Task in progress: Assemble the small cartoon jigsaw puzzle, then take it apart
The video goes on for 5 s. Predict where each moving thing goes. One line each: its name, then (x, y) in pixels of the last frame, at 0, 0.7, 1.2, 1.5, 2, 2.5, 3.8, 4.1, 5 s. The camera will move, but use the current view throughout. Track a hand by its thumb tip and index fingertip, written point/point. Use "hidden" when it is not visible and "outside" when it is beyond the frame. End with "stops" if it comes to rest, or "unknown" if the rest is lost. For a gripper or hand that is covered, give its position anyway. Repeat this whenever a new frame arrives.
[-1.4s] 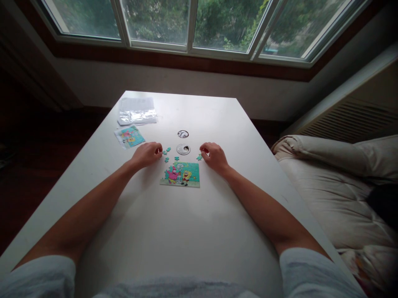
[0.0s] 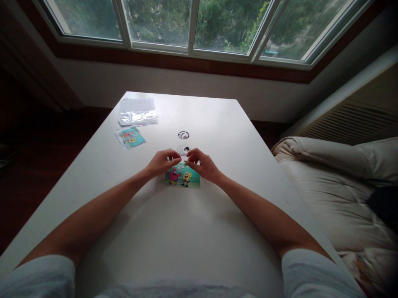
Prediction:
left hand: (181, 160)/(180, 161) (176, 158)/(176, 160) (170, 160)/(171, 162) (171, 161)/(171, 163) (172, 163)/(171, 163) (165, 153)/(166, 153) (169, 161)/(169, 160) stops
right hand: (187, 164)/(188, 158) (188, 163)/(188, 163) (186, 169)/(184, 168) stops

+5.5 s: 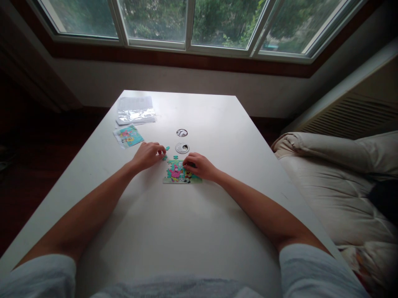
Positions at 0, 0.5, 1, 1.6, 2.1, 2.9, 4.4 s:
left hand: (164, 155)/(165, 155) (166, 157)/(167, 158) (165, 160)/(167, 160) (165, 162)/(164, 160) (171, 163)/(170, 163) (171, 163)/(169, 163) (165, 154)/(164, 153)

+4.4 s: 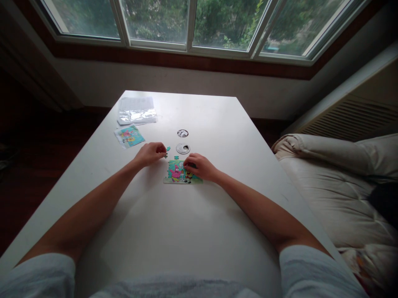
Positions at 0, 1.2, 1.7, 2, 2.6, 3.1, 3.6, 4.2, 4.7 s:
small teal puzzle piece: (169, 148) (169, 148) (169, 148) (169, 148) (167, 150) (166, 151) (168, 150) (169, 159) hidden
left hand: (166, 155)/(165, 153) (167, 159)/(167, 159) (164, 151)/(167, 149) (164, 151)/(168, 148) (165, 153)/(169, 150) (165, 153)/(168, 150) (169, 149)/(170, 147) (169, 161)/(171, 161) (160, 161)/(162, 162)
right hand: (186, 168)/(184, 168) (186, 167)/(184, 168) (205, 146)/(201, 147) (200, 157)/(197, 156) stops

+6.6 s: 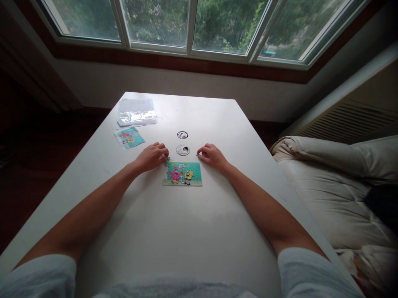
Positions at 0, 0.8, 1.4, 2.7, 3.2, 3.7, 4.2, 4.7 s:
left hand: (167, 158)/(168, 158) (166, 158)/(169, 158) (164, 158)/(165, 157) (165, 163)/(166, 162) (165, 167)/(165, 166) (167, 166)/(166, 166) (167, 167)/(167, 166) (162, 156)/(162, 158)

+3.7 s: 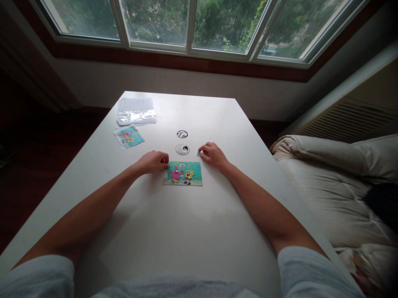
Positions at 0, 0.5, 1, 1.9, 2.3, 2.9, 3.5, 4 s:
left hand: (167, 166)/(166, 166) (167, 167)/(167, 166) (162, 156)/(162, 157) (157, 161)/(161, 158) (159, 156)/(163, 154) (156, 160)/(158, 160) stops

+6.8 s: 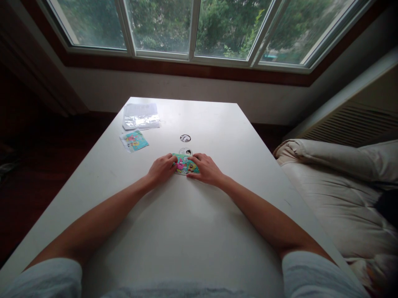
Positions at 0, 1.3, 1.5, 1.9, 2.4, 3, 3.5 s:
right hand: (188, 175)/(187, 159) (187, 175)/(188, 159) (187, 175)/(188, 159) (187, 175)/(188, 160) (187, 175)/(188, 159) (187, 174)/(188, 159) (192, 164)/(192, 156)

